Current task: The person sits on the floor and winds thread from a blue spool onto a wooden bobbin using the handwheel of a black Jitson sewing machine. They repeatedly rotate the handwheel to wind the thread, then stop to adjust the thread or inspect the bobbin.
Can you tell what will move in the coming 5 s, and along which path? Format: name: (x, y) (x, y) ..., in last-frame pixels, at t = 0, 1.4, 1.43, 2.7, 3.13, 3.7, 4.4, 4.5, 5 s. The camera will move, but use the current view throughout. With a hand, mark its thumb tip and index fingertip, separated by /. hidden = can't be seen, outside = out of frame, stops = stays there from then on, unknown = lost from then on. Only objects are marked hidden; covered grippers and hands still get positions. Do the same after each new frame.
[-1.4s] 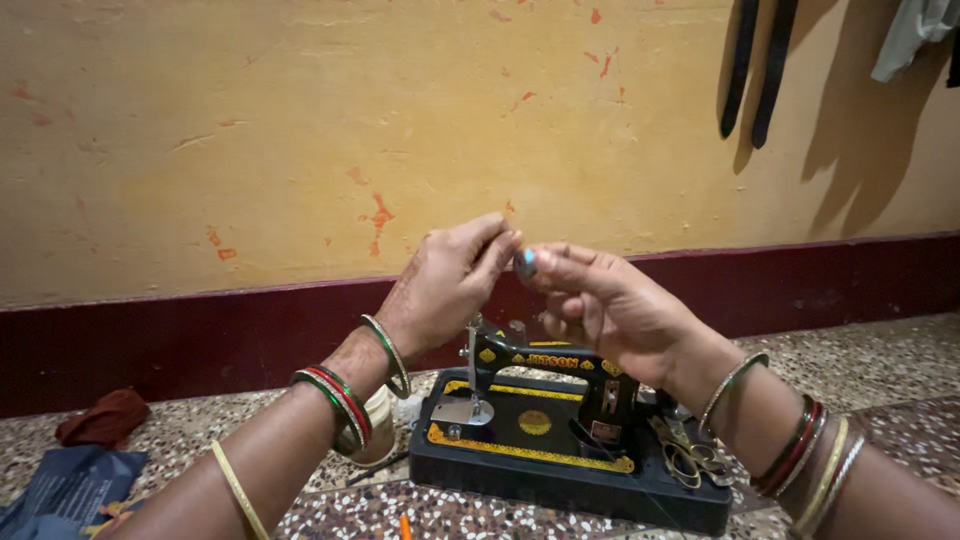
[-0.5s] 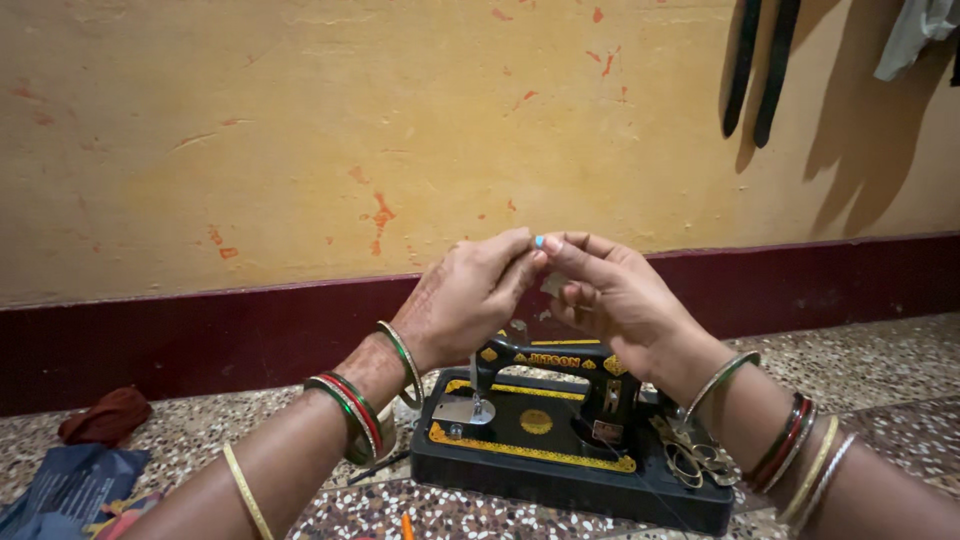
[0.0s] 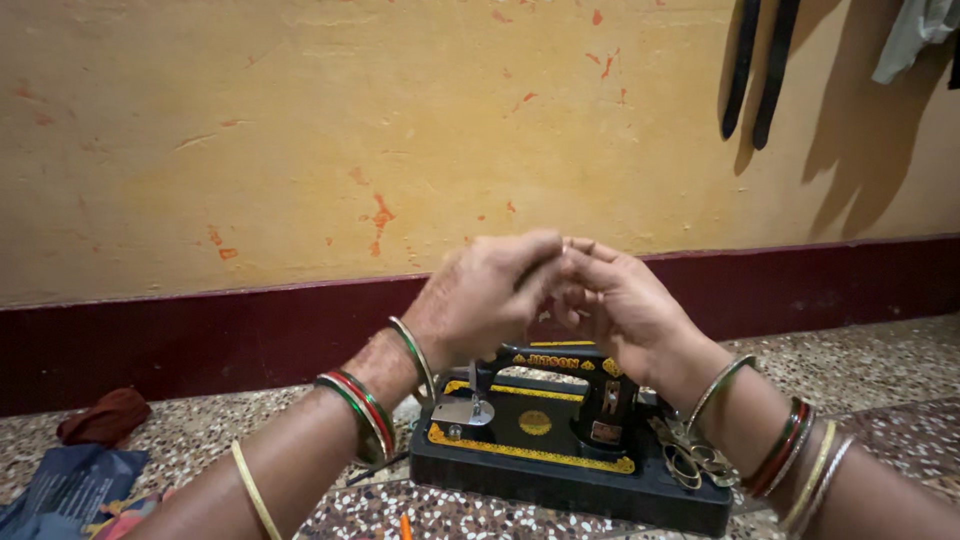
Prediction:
small bobbin with blue thread: hidden hidden hidden (550, 236) (553, 223) (551, 230) (548, 238) (553, 235) (524, 274)
left hand: (558, 269)/(552, 272) (563, 277)/(560, 273) (559, 274)/(556, 274) (551, 255)/(545, 258) (531, 234)/(520, 249) (532, 236)/(519, 248) (529, 238)/(519, 250) (538, 258)/(527, 271) (526, 234)/(509, 251)
right hand: (565, 248)/(554, 251) (568, 252)/(558, 250) (565, 255)/(555, 252) (570, 231)/(562, 241) (570, 222)/(558, 242) (575, 229)/(562, 249) (569, 234)/(560, 251) (578, 232)/(568, 247) (544, 267)/(533, 275)

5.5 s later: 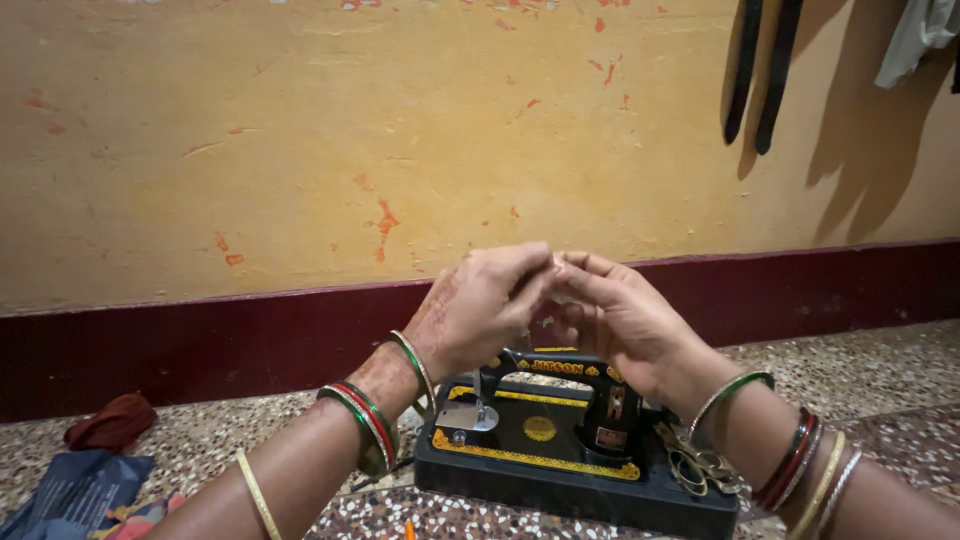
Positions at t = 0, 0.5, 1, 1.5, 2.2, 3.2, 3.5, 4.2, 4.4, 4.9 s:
small bobbin with blue thread: (539, 266) (552, 251) (539, 303) (540, 323) (544, 378) (596, 435) (605, 433) (606, 451) (613, 423) (621, 428)
left hand: (554, 270)/(542, 279) (531, 290)/(532, 288) (533, 279)/(527, 283) (535, 294)/(524, 310) (542, 340)/(532, 351) (577, 407)/(579, 421) (603, 427)/(601, 438) (581, 417)/(579, 429) (605, 449)/(609, 467) (625, 445)/(630, 455)
right hand: (561, 271)/(552, 276) (572, 247)/(563, 261) (553, 304)/(542, 307) (553, 326)/(541, 322) (558, 384)/(546, 370) (613, 440)/(607, 419) (620, 437)/(615, 414) (631, 460)/(626, 432) (634, 432)/(628, 410) (640, 436)/(625, 416)

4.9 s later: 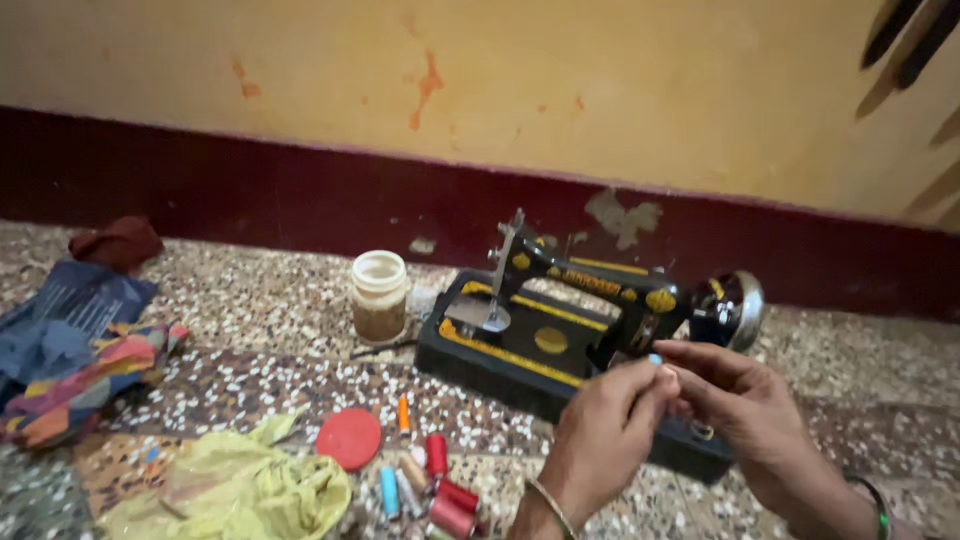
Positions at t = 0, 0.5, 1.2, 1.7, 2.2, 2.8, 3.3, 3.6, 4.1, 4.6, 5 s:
small bobbin with blue thread: (654, 361) (673, 344) (659, 403) (653, 402) (649, 411) (655, 406) (660, 402) (657, 393) (648, 415) (629, 420) (640, 397)
left hand: (671, 380)/(670, 391) (669, 383)/(663, 395) (649, 369)/(647, 384) (638, 365)/(633, 373) (633, 375)/(627, 389) (646, 412)/(642, 429) (662, 423)/(659, 440) (632, 399)/(635, 414) (626, 386)/(623, 399) (610, 380)/(605, 402) (623, 386)/(623, 400)
right hand: (675, 374)/(661, 351) (701, 354)/(684, 342) (686, 408)/(672, 399) (678, 409)/(660, 399) (672, 422)/(656, 414) (670, 423)/(658, 405) (682, 418)/(673, 393) (681, 408)/(674, 388) (666, 416)/(652, 408) (649, 421)/(632, 408) (662, 403)/(644, 384)

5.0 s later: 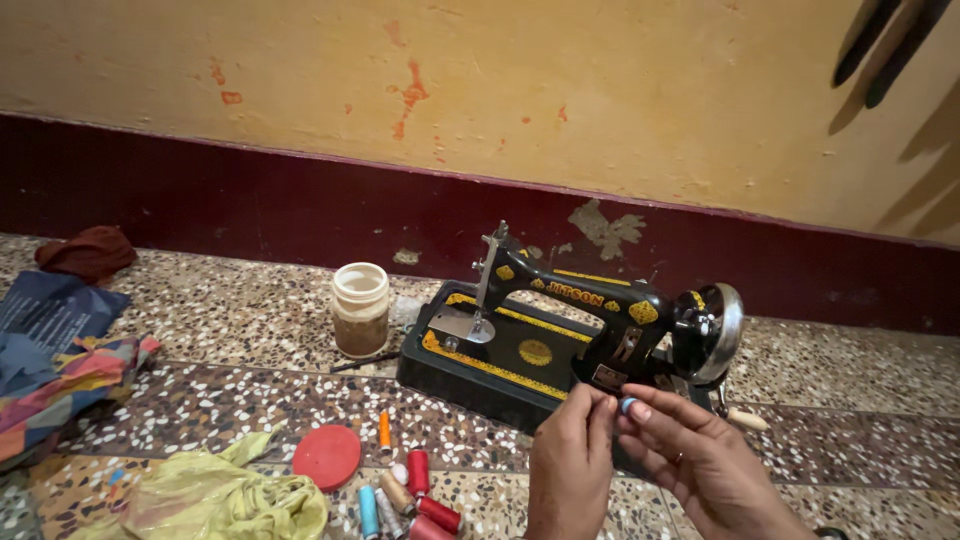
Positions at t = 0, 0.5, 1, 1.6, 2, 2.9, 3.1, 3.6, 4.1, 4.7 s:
small bobbin with blue thread: (627, 407) (640, 401) (649, 404) (642, 412) (639, 422) (631, 442) (643, 429) (637, 444) (634, 459) (637, 463)
left hand: (610, 396)/(609, 410) (629, 414)/(623, 414) (642, 423)/(635, 419) (635, 433)/(629, 435) (640, 418)/(628, 424) (615, 411)/(608, 421) (647, 439)/(636, 445) (627, 429)/(615, 436) (606, 404)/(596, 415) (619, 447)/(609, 451)
right hand: (649, 413)/(631, 393) (663, 410)/(651, 396) (673, 407)/(660, 400) (670, 419)/(649, 399) (657, 432)/(646, 415) (648, 450)/(635, 436) (660, 437)/(652, 422) (650, 454)/(642, 438) (643, 463)/(639, 447) (643, 470)/(636, 450)

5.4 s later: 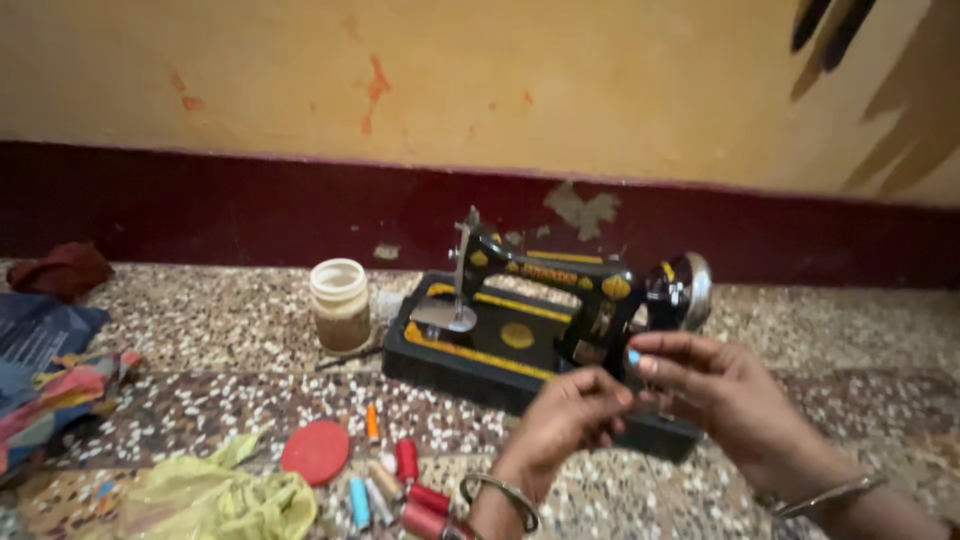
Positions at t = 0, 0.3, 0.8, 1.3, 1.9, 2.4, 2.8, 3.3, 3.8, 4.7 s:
small bobbin with blue thread: (633, 359) (623, 402) (618, 343) (619, 367) (639, 285) hidden hidden hidden (627, 177) (650, 161)
left hand: (625, 396)/(621, 406) (602, 370)/(596, 378) (615, 357)/(606, 369) (611, 340)/(605, 340) (617, 288)/(617, 291) (619, 212)/(602, 213) (612, 156)/(601, 181) (614, 157)/(603, 161) (611, 161)/(610, 167) (635, 187)/(632, 198)
right hand: (651, 368)/(636, 350) (636, 407)/(627, 394) (635, 351)/(628, 338) (636, 379)/(630, 365) (653, 290)/(642, 284) (634, 223)/(625, 223) unknown

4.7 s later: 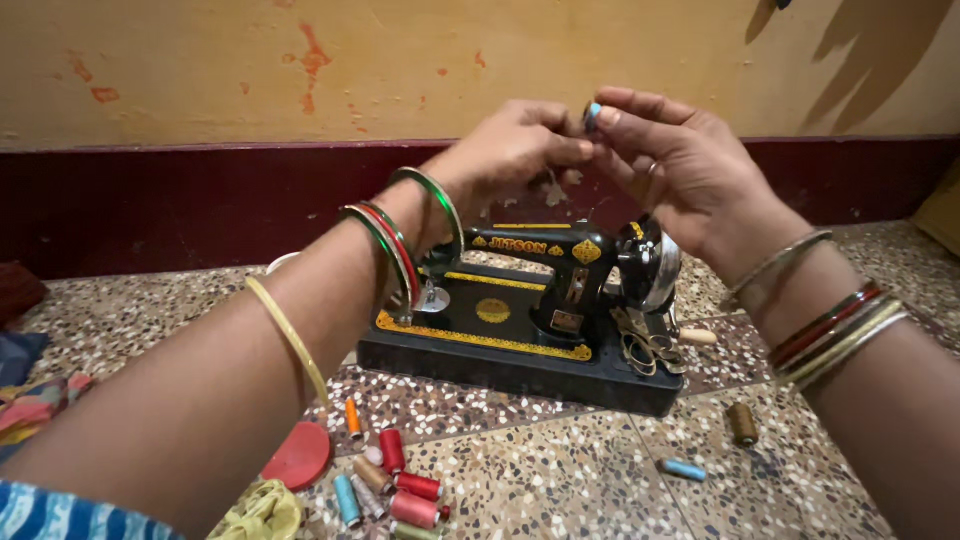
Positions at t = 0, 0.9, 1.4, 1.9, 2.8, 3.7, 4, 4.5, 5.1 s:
small bobbin with blue thread: (593, 116) (574, 146) (560, 172) (554, 147) (547, 212) (568, 156) (543, 197) (544, 189) (540, 174)
left hand: (582, 145)/(580, 156) (563, 130)/(556, 130) (547, 153)/(545, 160) (547, 147)/(545, 153) (536, 180)/(534, 187) (567, 188)/(557, 197) (538, 170)/(533, 179) (538, 181)/(536, 190) (532, 182)/(528, 193)
right hand: (610, 122)/(600, 105) (584, 150)/(580, 136) (577, 176)/(564, 161) (576, 144)/(563, 130) (564, 206)/(550, 191) (589, 153)/(578, 144) (563, 192)/(554, 182) (566, 192)/(555, 182) (560, 176)/(547, 162)

